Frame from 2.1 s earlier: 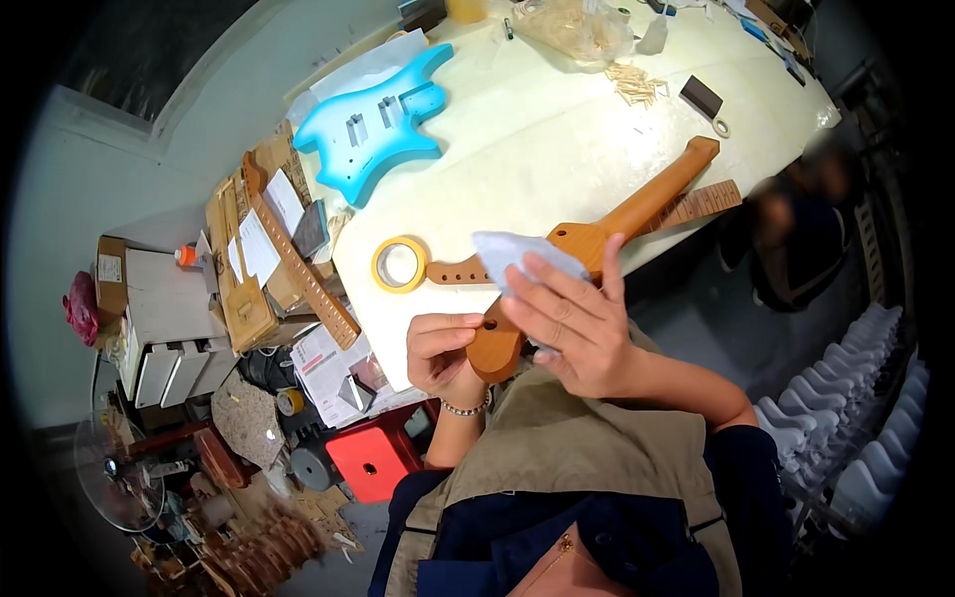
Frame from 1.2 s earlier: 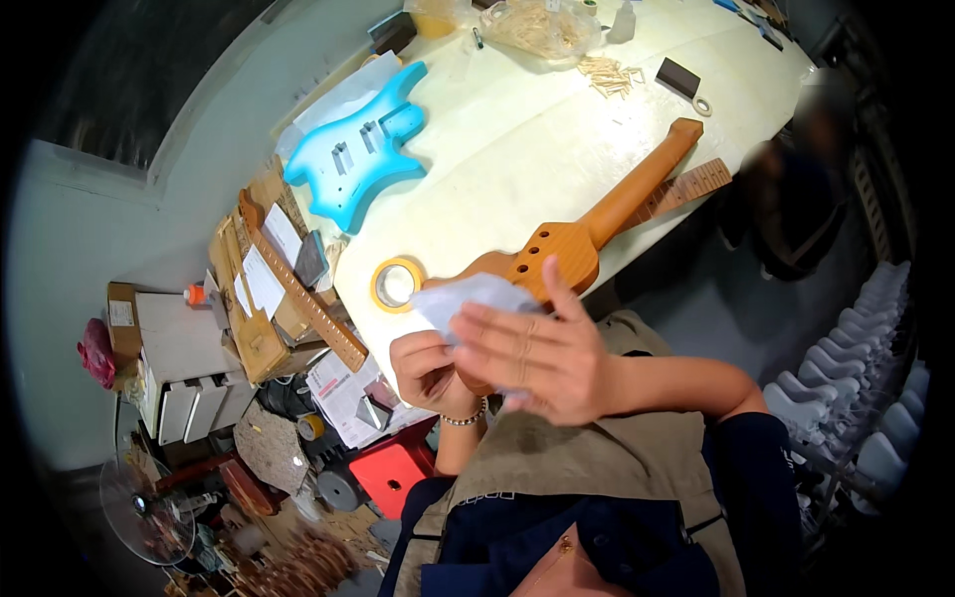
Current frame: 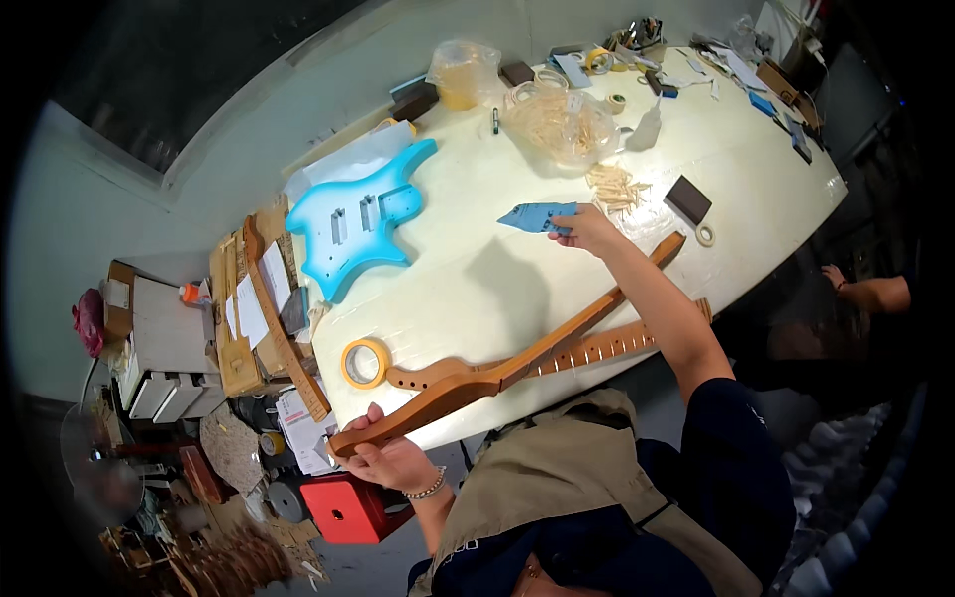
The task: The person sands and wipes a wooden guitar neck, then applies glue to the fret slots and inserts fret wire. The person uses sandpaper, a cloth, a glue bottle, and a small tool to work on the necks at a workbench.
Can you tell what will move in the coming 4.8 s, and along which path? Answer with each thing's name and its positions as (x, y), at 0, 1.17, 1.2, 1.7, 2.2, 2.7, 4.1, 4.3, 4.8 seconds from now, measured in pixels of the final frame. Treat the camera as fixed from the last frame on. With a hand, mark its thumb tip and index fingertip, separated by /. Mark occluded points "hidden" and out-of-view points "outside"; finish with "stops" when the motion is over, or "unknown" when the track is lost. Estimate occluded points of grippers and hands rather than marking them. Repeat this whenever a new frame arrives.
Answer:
wooden guitar neck: (534, 355) (491, 345) (492, 345) (483, 345) (484, 361) (490, 351) (568, 296) stops
small blue-grey sandpaper sheet: (540, 218) (467, 127) stops
left hand: (355, 448)/(337, 426) (312, 395)/(309, 356) (314, 395)/(311, 357) (354, 402)/(369, 328) (284, 401)/(279, 354) (302, 392)/(303, 343) (431, 313)/(401, 301) (477, 321)/(447, 304) (496, 325)/(461, 304)
right hand: (554, 217)/(553, 218) (601, 311)/(568, 290) (599, 313)/(567, 292) (597, 323)/(563, 300) (603, 327)/(572, 304) (601, 319)/(575, 299) (581, 274)/(577, 254) (557, 258)/(564, 258) (511, 236)/(503, 233)

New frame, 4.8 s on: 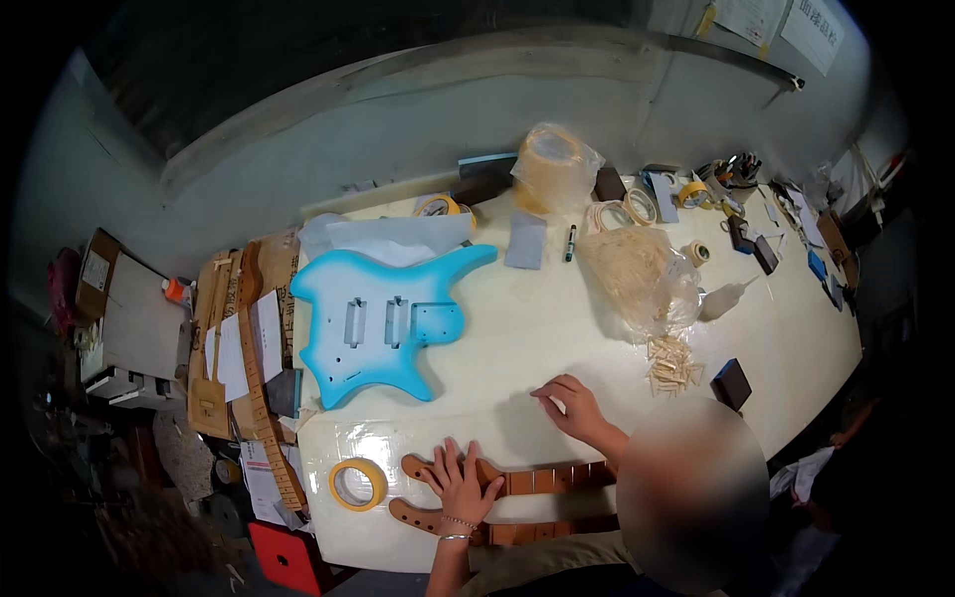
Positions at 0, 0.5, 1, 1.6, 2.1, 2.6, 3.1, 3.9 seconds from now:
large grey sanding block with light blue edge: (486, 164) (480, 168) (567, 305) (646, 589) outside (705, 584) (749, 511) hidden
left hand: (504, 479)/(472, 447) (511, 481)/(485, 453) (501, 476)/(472, 444) (549, 552)/(584, 546) outside/(646, 596) (674, 578)/(687, 571) (728, 501)/(735, 498) (727, 442)/(720, 446)
right hand: (549, 398)/(540, 395) (494, 174)/(489, 174) (599, 320)/(626, 291) outside outside outside (782, 546)/(789, 540) (839, 324)/(845, 308)

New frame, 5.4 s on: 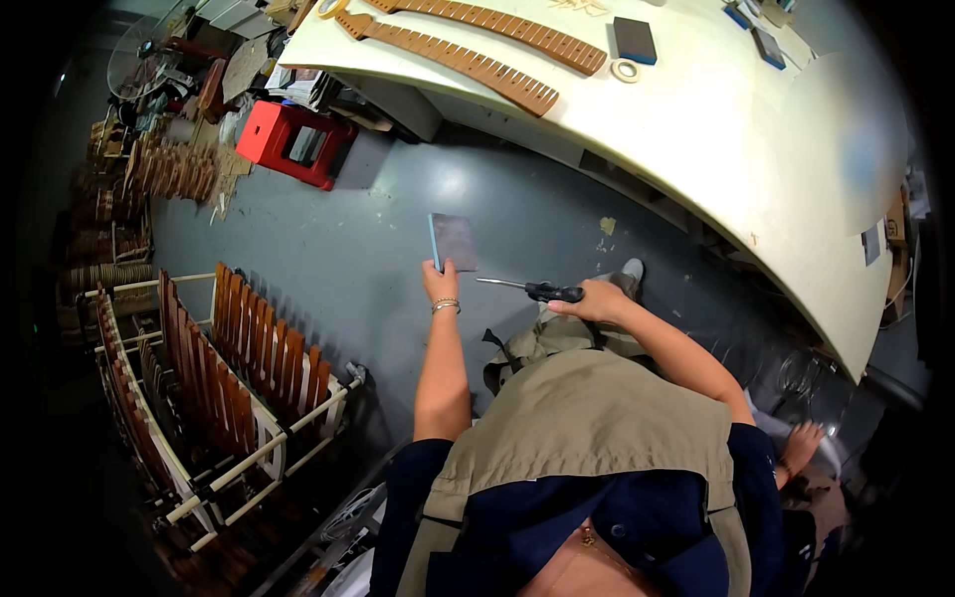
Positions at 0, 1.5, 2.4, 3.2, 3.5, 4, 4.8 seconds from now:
large grey sanding block with light blue edge: (452, 243) (447, 266) (407, 261) (383, 247) (419, 209) (491, 167) (539, 182)
black air blow gun: (549, 291) (537, 276) (524, 280) (508, 318) (590, 307) (823, 309) (873, 235)
left hand: (447, 258)/(438, 262) (443, 271)/(438, 271) (422, 268)/(430, 259) (382, 259)/(392, 249) (410, 217)/(421, 210) (489, 166)/(494, 168) (550, 177)/(516, 186)
right hand: (549, 307)/(579, 312) (537, 298)/(581, 292) (525, 305)/(573, 300) (507, 342)/(550, 322) (583, 330)/(608, 301) (827, 332)/(835, 320) (872, 246)/(882, 250)

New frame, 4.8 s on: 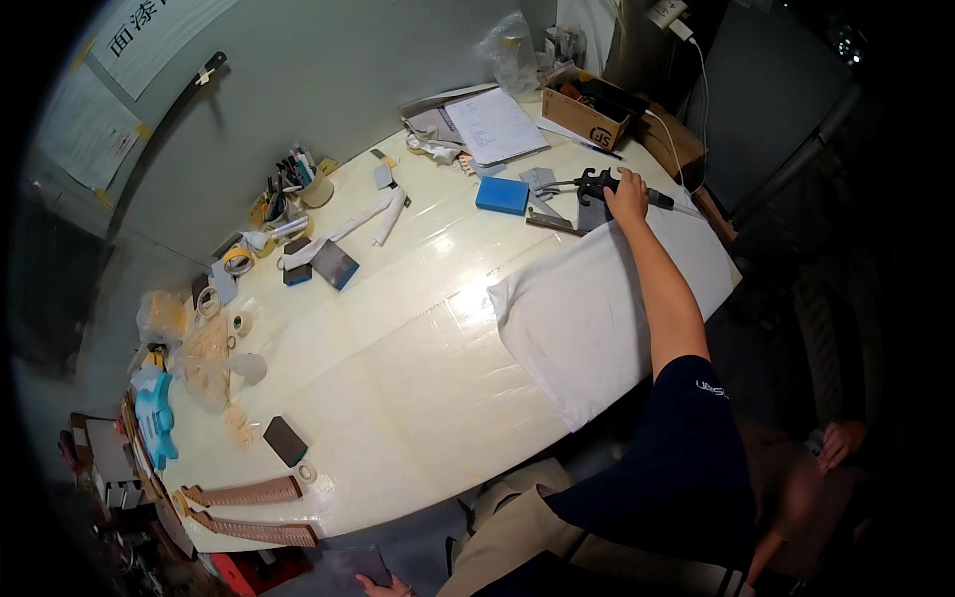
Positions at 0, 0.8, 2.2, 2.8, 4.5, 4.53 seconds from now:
large grey sanding block with light blue edge: (358, 567) (360, 577) (235, 493) (233, 495) (240, 524) (240, 524)
left hand: (354, 572)/(356, 573) (354, 595)/(347, 583) (198, 476)/(185, 465) (197, 477)/(185, 466) (203, 502)/(189, 492) (203, 501)/(188, 492)
right hand: (608, 190)/(620, 169) outside/(342, 586) (229, 517)/(213, 496) (226, 518)/(213, 497) (237, 545)/(221, 525) (238, 545)/(222, 526)

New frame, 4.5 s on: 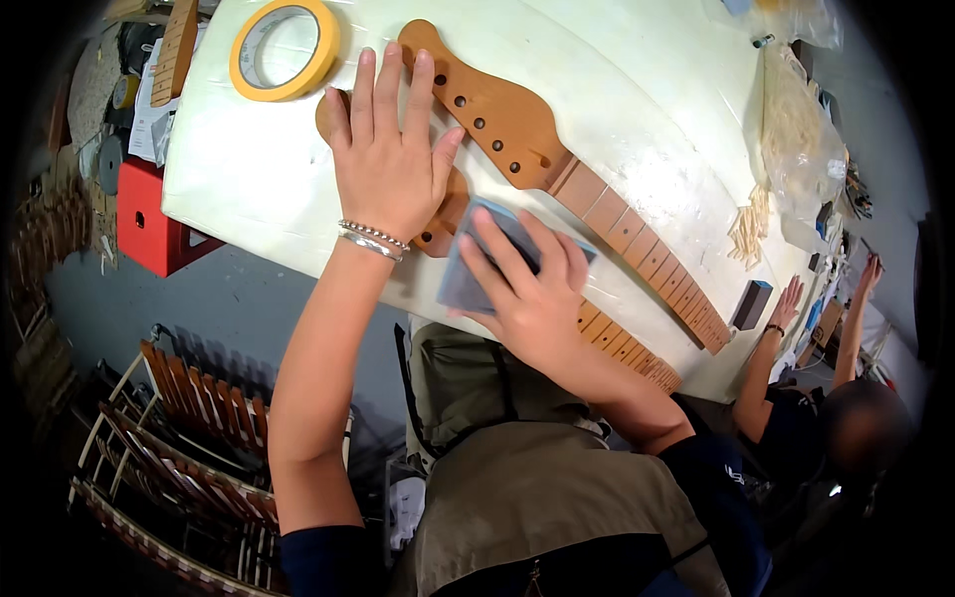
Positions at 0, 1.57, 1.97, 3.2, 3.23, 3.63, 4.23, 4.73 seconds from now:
wooden guitar neck: (582, 316) (570, 311) (597, 309) (559, 303) stops
large grey sanding block with light blue edge: (515, 261) (710, 175) stops
translucent plastic glue bottle: (801, 234) (801, 234) (801, 234) (740, 327) (735, 329) (703, 325) (680, 255) (685, 239)
left hand: (457, 125)/(429, 58) (517, 296)/(556, 256) (546, 303)/(569, 265) (521, 189)/(547, 144) (527, 188)/(557, 139) (519, 200)/(566, 159) stops
right hand: (478, 316)/(491, 253) (562, 359)/(603, 304) (593, 330)/(617, 296) (774, 349)/(779, 316) (767, 353)/(773, 321) (749, 399)/(727, 383) (715, 364)/(675, 343) (716, 357)/(656, 322)

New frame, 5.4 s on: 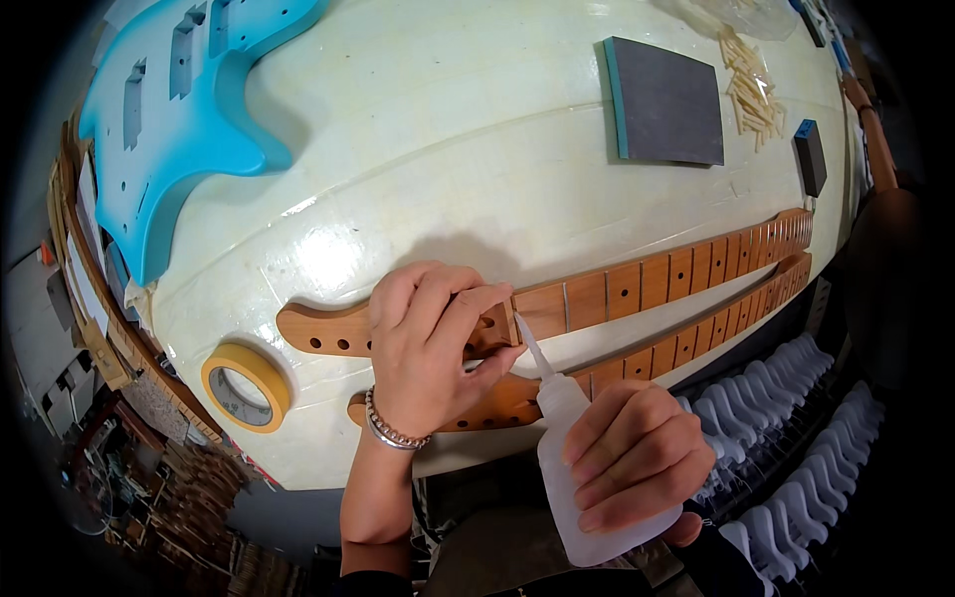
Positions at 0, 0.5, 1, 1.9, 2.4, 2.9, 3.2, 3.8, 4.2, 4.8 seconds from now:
translucent plastic glue bottle: (592, 467) (589, 468) (587, 469) (580, 471) (580, 472) (577, 471) (576, 473) (576, 483) (580, 486) (708, 482)
right hand: (706, 536)/(583, 521) (714, 528)/(581, 519) (699, 533)/(571, 516) (697, 534)/(568, 516) (685, 539)/(566, 515) (688, 544)/(564, 514) (697, 537)/(567, 516) (686, 543)/(565, 516) (675, 542)/(572, 515) (792, 482)/(757, 494)

